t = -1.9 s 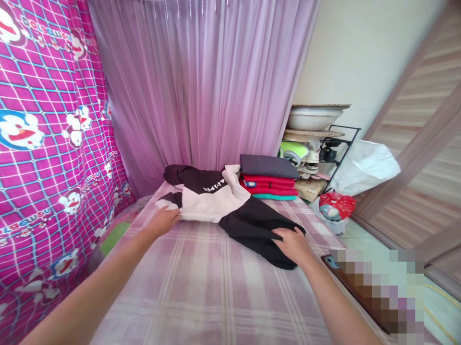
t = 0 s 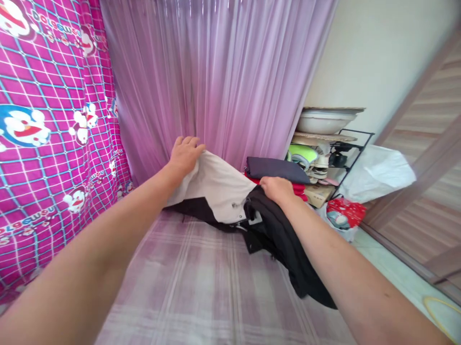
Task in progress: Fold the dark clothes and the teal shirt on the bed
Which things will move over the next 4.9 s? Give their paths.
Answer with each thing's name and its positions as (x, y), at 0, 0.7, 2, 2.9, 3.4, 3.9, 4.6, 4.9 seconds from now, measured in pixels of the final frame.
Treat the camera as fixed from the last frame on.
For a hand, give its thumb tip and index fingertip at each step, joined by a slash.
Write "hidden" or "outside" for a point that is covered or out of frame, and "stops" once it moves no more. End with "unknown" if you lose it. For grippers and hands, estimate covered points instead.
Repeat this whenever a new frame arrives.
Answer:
black and white hooded jacket: (220, 196) (217, 200) (229, 204) (230, 201) (224, 221) (227, 223) (220, 237) (218, 240)
left hand: (199, 157)/(204, 149) (184, 219)/(182, 195) (202, 186)/(208, 175) (180, 200)/(183, 197) (180, 223)/(186, 209) (188, 241)/(201, 231) (192, 192)/(191, 191) (191, 212)/(191, 202)
right hand: (260, 186)/(258, 185) (255, 229)/(266, 204) (331, 214)/(326, 212) (282, 204)/(276, 201) (290, 215)/(284, 202) (303, 227)/(298, 213) (249, 207)/(251, 212) (246, 206)/(247, 206)

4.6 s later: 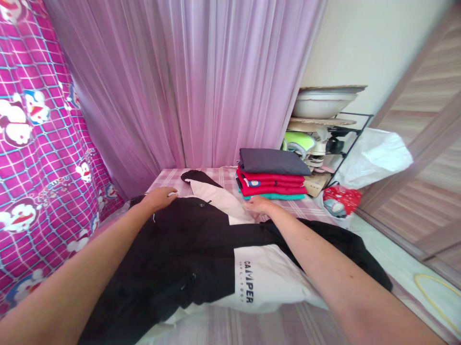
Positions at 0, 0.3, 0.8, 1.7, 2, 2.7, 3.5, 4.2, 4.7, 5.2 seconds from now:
black and white hooded jacket: (212, 244) (212, 248) (216, 237) (197, 218) (190, 210) (191, 208) (199, 224) (202, 234) (203, 242) (199, 239)
left hand: (177, 194)/(177, 192) (179, 216)/(179, 204) (186, 208)/(183, 200) (226, 226)/(229, 223) (221, 206)/(221, 205) (221, 199)/(221, 201) (243, 262)/(266, 251) (250, 273)/(262, 242) (236, 308)/(254, 307) (213, 310)/(203, 318)
right hand: (245, 206)/(247, 212) (241, 204)/(242, 204) (258, 201)/(254, 194) (280, 262)/(273, 253) (254, 260)/(259, 239) (246, 243)/(242, 242) (270, 220)/(264, 223) (385, 297)/(352, 262) (376, 206)/(354, 181) unknown

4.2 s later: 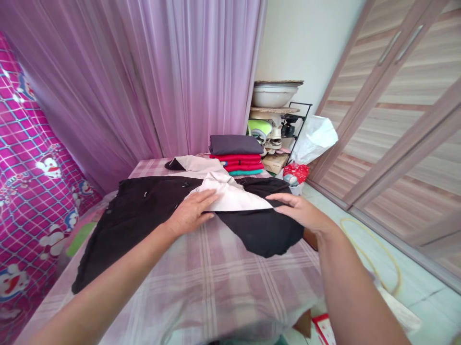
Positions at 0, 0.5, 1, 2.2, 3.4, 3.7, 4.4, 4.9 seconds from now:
black and white hooded jacket: (180, 203) (180, 207) (177, 210) (182, 215) (188, 215) stops
left hand: (212, 215)/(219, 195) (204, 237)/(216, 235) (186, 236)/(182, 247) (173, 227)/(168, 214) (155, 207)/(155, 201) (147, 188)/(147, 194) (148, 188)/(147, 184) (150, 189)/(148, 185)
right hand: (276, 205)/(268, 195) (262, 154)/(255, 143) unknown

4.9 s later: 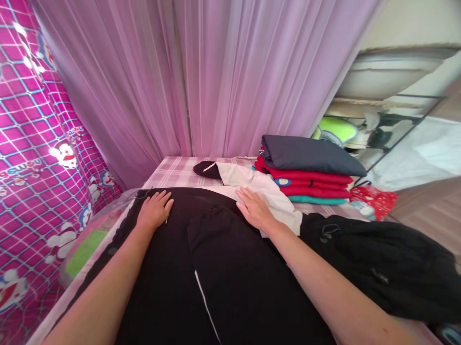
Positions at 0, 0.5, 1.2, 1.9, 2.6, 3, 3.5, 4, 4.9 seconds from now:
black and white hooded jacket: (220, 254) (220, 254) (227, 257) (237, 285) (234, 271) (229, 269) (232, 265) (233, 262) (234, 252)
left hand: (172, 201)/(171, 193) (164, 223)/(165, 208) (160, 292)/(162, 264) (174, 311)/(175, 279) (169, 311)/(172, 280) (94, 284)/(98, 269) (97, 282)/(85, 293) (103, 282)/(97, 294) (96, 290)/(90, 288)
right hand: (242, 204)/(239, 194) (258, 214)/(255, 205) (279, 283)/(280, 256) outside (289, 273)/(288, 250) (294, 272)/(292, 251) (340, 277)/(335, 261) (338, 265)/(343, 258) (308, 283)/(304, 257)

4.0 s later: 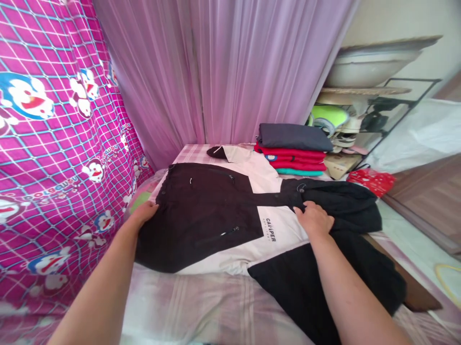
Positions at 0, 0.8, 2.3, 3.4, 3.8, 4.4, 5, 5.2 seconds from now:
left hand: (160, 205)/(157, 210) (158, 207)/(153, 209) (195, 222)/(194, 209) (194, 222)/(193, 210) (193, 223)/(192, 211) (222, 187)/(220, 185) (233, 164)/(230, 167) (230, 158)/(228, 161)
right hand: (298, 207)/(304, 205) (274, 213)/(277, 203) (243, 223)/(243, 212) (248, 224)/(244, 216) (250, 193)/(247, 192) (285, 191)/(280, 189) (281, 192)/(276, 188) (280, 191)/(275, 187)

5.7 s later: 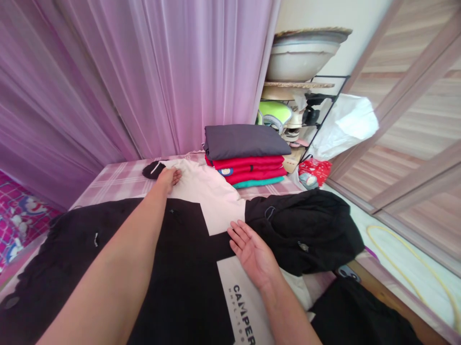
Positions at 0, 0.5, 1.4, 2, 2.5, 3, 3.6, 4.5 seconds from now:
black and white hooded jacket: (184, 257) (180, 259) (180, 259) (180, 259) (179, 265) (180, 259) (166, 288) (172, 275)
left hand: (176, 166)/(178, 166) (163, 255)/(168, 232) (135, 292)/(131, 265) outside outside/(35, 338) outside/(33, 339) outside/(29, 344) outside/(31, 344)
right hand: (243, 226)/(237, 222) (227, 231)/(223, 225) (221, 289)/(222, 259) (236, 284)/(235, 258) (309, 245)/(305, 227) (327, 220)/(324, 214) (208, 344)/(199, 337) (186, 234)/(192, 217)

